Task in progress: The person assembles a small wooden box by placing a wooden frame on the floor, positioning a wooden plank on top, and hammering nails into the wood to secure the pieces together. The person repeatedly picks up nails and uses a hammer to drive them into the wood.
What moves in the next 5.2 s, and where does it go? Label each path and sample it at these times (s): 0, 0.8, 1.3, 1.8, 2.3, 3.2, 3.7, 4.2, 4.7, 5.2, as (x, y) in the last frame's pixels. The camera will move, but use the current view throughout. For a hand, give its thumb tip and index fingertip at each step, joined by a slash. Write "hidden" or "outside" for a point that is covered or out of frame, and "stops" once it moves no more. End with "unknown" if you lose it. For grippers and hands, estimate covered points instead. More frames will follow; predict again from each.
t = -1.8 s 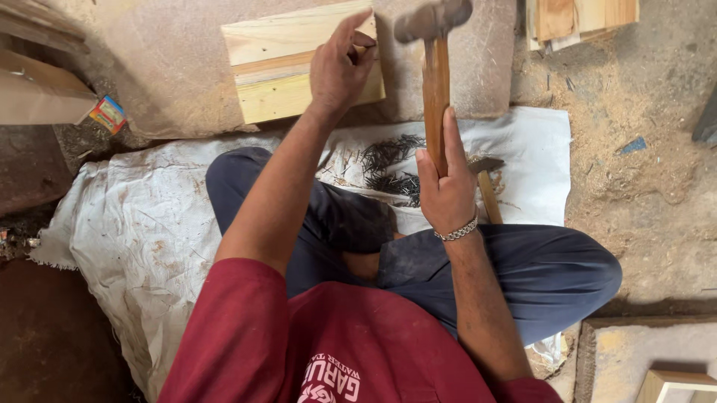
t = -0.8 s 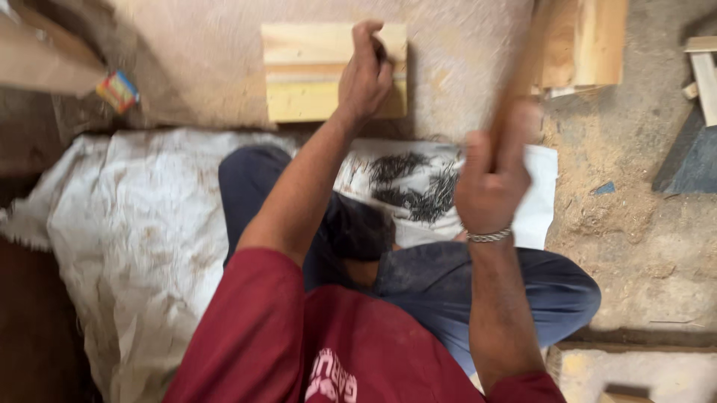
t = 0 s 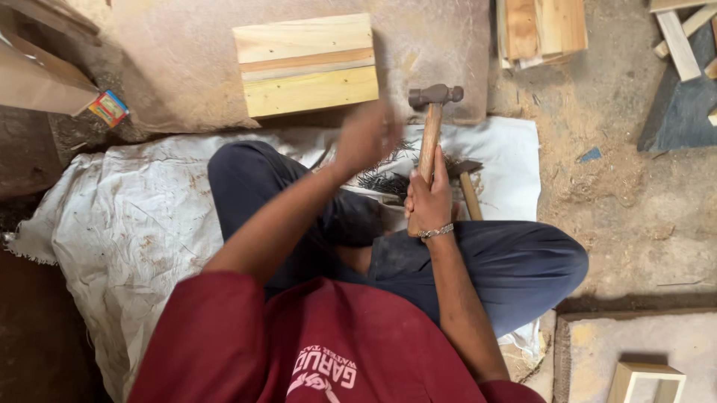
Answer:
ball-peen hammer with wooden handle: (429, 146) (428, 145) (428, 145) (420, 145) (418, 146) (401, 108) (444, 76) (451, 101) (432, 133) (429, 140)
small dark nail: hidden hidden (384, 168) (348, 69) (348, 76) (373, 80) hidden hidden hidden hidden
left hand: (390, 132)/(383, 118) (388, 174)/(387, 169) (380, 172)/(385, 161) (342, 72)/(344, 70) (343, 77)/(345, 73) (371, 84)/(350, 30) (355, 72)/(347, 32) (360, 65)/(352, 43) (381, 94)/(370, 72) (392, 185)/(389, 182)
right hand: (412, 174)/(437, 145) (412, 169)/(434, 142) (412, 169)/(434, 143) (399, 172)/(421, 146) (398, 176)/(418, 150) (397, 161)/(412, 119) (419, 139)/(444, 102) (434, 141)/(453, 114) (416, 164)/(442, 134) (415, 165)/(437, 144)

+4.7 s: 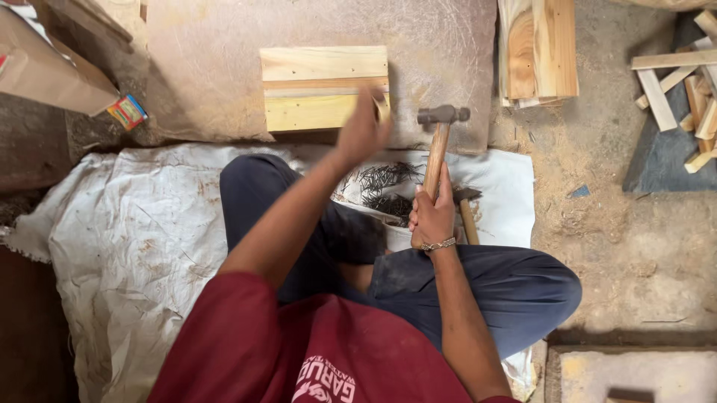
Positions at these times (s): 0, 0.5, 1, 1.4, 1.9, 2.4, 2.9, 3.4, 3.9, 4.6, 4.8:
ball-peen hammer with wooden handle: (436, 160) (432, 167) (431, 181) (431, 181) (431, 181) (434, 170) (413, 85) (404, 67) (432, 57) (420, 86) (423, 79)
small dark nail: hidden hidden hidden (358, 77) (363, 70) (367, 63) (372, 57) (371, 56) hidden hidden hidden
left hand: (390, 120)/(381, 100) (392, 208)/(389, 204) (372, 142)/(375, 135) (357, 83)/(358, 83) (361, 56)/(363, 48) (358, 51)/(362, 47) (366, 62)/(357, 20) (364, 60)/(342, 6) (354, 50)/(343, 14) (354, 53)/(346, 27) (355, 52)/(346, 26)
right hand: (419, 189)/(444, 162) (416, 189)/(438, 171) (395, 61)/(393, 52) (379, 66)/(382, 59) (428, 174)/(455, 161) (426, 189)/(420, 178) (401, 138)/(425, 101) (397, 114)/(414, 71) (416, 103)/(428, 68) (407, 126)/(434, 89) (404, 124)/(429, 86)

